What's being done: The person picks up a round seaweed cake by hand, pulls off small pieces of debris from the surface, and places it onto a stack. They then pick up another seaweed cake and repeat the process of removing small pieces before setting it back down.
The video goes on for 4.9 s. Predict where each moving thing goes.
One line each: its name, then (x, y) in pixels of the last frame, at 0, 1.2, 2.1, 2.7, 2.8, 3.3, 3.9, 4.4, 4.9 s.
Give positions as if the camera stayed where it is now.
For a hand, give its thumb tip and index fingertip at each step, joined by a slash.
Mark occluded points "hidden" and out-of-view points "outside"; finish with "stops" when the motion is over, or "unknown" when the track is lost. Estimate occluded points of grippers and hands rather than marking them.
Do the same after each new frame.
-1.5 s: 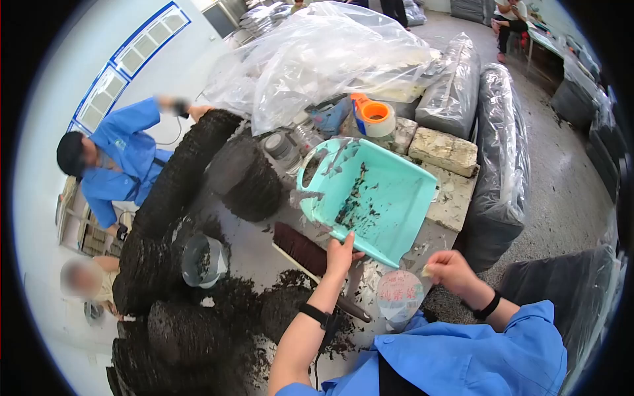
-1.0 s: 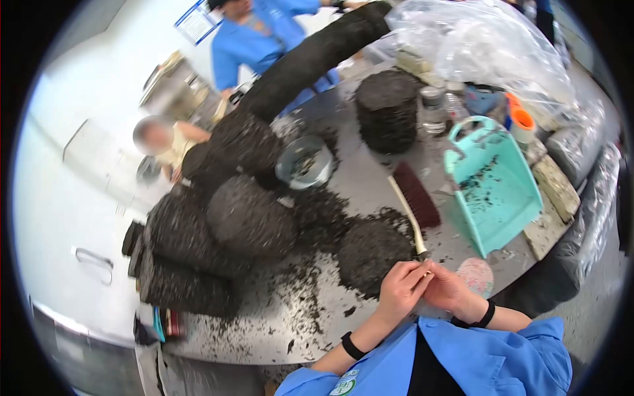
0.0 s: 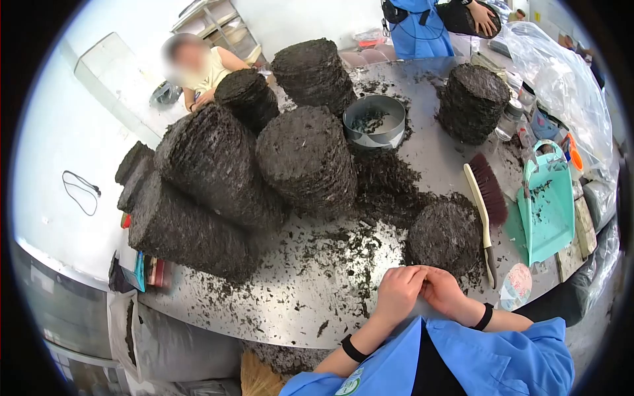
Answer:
left hand: (421, 280)/(424, 269) (441, 291)/(444, 289) (444, 300)/(443, 294) (393, 342)/(399, 319) (382, 340)/(383, 314) (327, 279)/(299, 271) (270, 240)/(266, 240) (272, 235)/(271, 236) (282, 234)/(279, 235)
right hand: (423, 269)/(411, 267) (448, 258)/(418, 271) (444, 295)/(438, 294) (549, 218)/(545, 219) (560, 204)/(557, 199) (488, 267)/(488, 263) (478, 289)/(478, 288) (478, 290)/(478, 288) (470, 299)/(469, 296)

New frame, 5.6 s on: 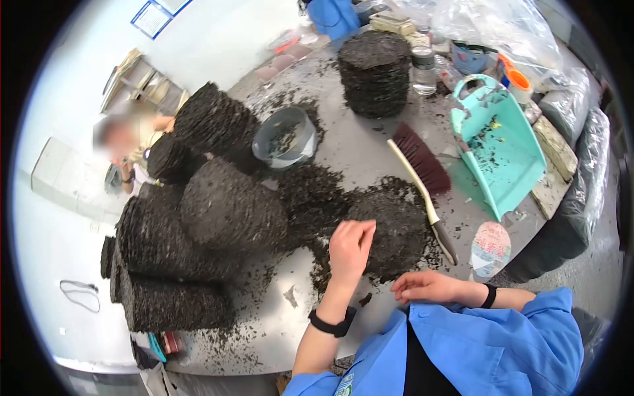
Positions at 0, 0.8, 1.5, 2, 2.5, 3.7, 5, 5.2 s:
round seaweed cake: (390, 231) (390, 231) (358, 229) (330, 225) (287, 248) (339, 236) (365, 27) (364, 22)
thin bunch of seaweed cakes: hidden hidden hidden (363, 227) (377, 215) (374, 213) (370, 43) (365, 35)
left hand: (373, 228)/(371, 225) (392, 263)/(392, 254) (376, 263)/(358, 243) (324, 257)/(319, 249) (275, 283)/(271, 272) (306, 264)/(318, 244) (292, 297)/(278, 288) (303, 321)/(279, 313)
right hand: (404, 290)/(392, 287) (434, 251)/(429, 230) (393, 239)/(383, 233) (380, 243)/(373, 230) (408, 227)/(403, 213) (378, 211)/(377, 195) (401, 32)/(393, 33) (385, 27)/(383, 29)

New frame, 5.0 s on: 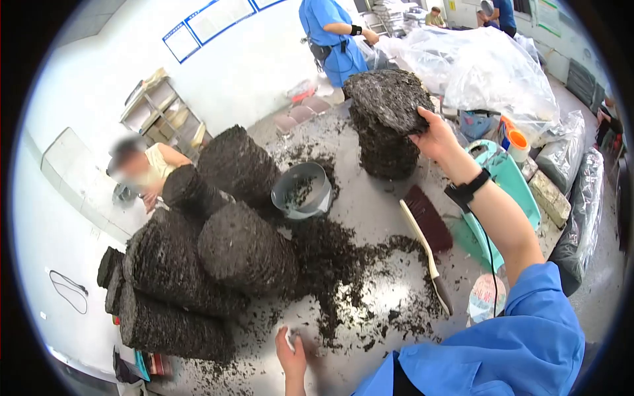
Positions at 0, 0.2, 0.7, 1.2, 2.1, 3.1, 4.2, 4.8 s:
short stack of seaweed cakes: (244, 247) (244, 247) (244, 247) (244, 247) (235, 239) (372, 262) hidden hidden
round seaweed cake: hidden hidden hidden (230, 239) (225, 227) hidden hidden hidden
left hand: (299, 339)/(285, 329) (305, 362)/(283, 353) (374, 325)/(371, 298) (361, 291)/(355, 266) (209, 261)/(215, 259) (372, 304)/(361, 262) unknown
right hand: (420, 106)/(413, 106) (404, 95)/(402, 97) (430, 271)/(427, 247) (439, 278)/(432, 251) (258, 203)/(265, 212) (410, 249)/(390, 260) (390, 268)/(389, 261) (493, 212)/(492, 207)

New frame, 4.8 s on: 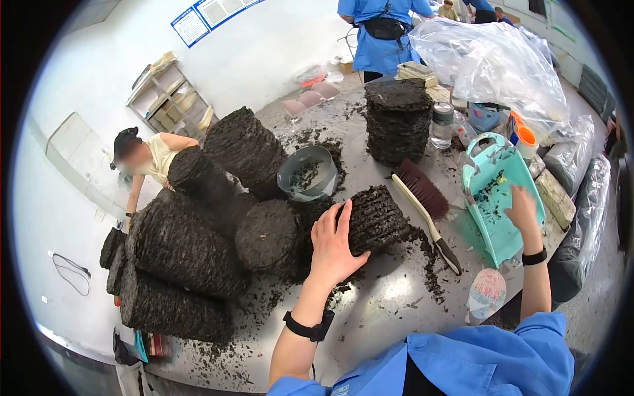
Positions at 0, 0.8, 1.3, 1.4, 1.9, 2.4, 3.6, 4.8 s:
short stack of seaweed cakes: hidden (370, 217) (370, 220) (371, 222) (384, 279) (388, 271) stops
round seaweed cake: hidden hidden hidden hidden (385, 272) (380, 271) (380, 271) (324, 252)
right hand: (498, 205)/(498, 200) (397, 240)/(399, 234) (423, 239)/(427, 235) (482, 230)/(483, 228) (445, 264)/(442, 258) (399, 283)/(398, 279) (393, 254)/(396, 253) (429, 271)/(429, 254)

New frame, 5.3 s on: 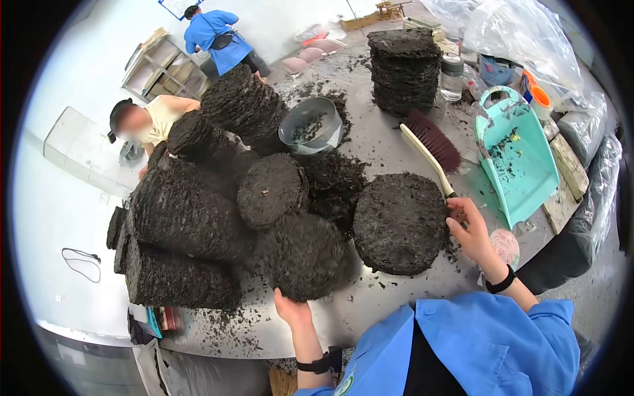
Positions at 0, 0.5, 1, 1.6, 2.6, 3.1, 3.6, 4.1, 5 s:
round seaweed cake: (304, 256) (314, 266) stops
round seaweed cake: (400, 221) (400, 221) (400, 221) (400, 221) (314, 176) (369, 188) (398, 221) stops
left hand: (275, 286)/(281, 270) (423, 273)/(410, 231) (426, 266)/(417, 228) (422, 268)/(416, 232) (274, 202)/(279, 191) (324, 217)/(330, 204) (284, 282)/(268, 276) (386, 255)/(359, 226) (384, 256)/(359, 224)
right hand: (449, 222)/(450, 203) (444, 215)/(442, 206) (379, 202)/(381, 200) (509, 163)/(508, 166) (440, 229)/(431, 211) (429, 208)/(431, 198) (444, 215)/(444, 203) (416, 182)/(416, 179) (417, 216)/(417, 211)

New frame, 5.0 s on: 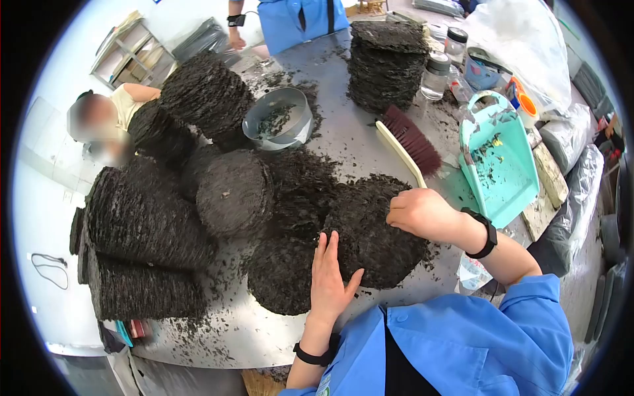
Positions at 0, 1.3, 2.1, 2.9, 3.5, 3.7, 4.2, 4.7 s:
left hand: (360, 269)/(332, 235) (354, 264)/(322, 238) (332, 253)/(319, 229) (328, 239)/(333, 219) (343, 257)/(342, 234) (338, 255)/(338, 232) (342, 255)/(343, 230) (351, 273)/(344, 243)
right hand: (397, 227)/(397, 221) (420, 221)/(418, 191) (426, 219)/(439, 181) (403, 196)/(407, 168) (382, 231)/(383, 226) (406, 221)/(408, 221) (476, 194)/(477, 191) (394, 237)/(398, 233)

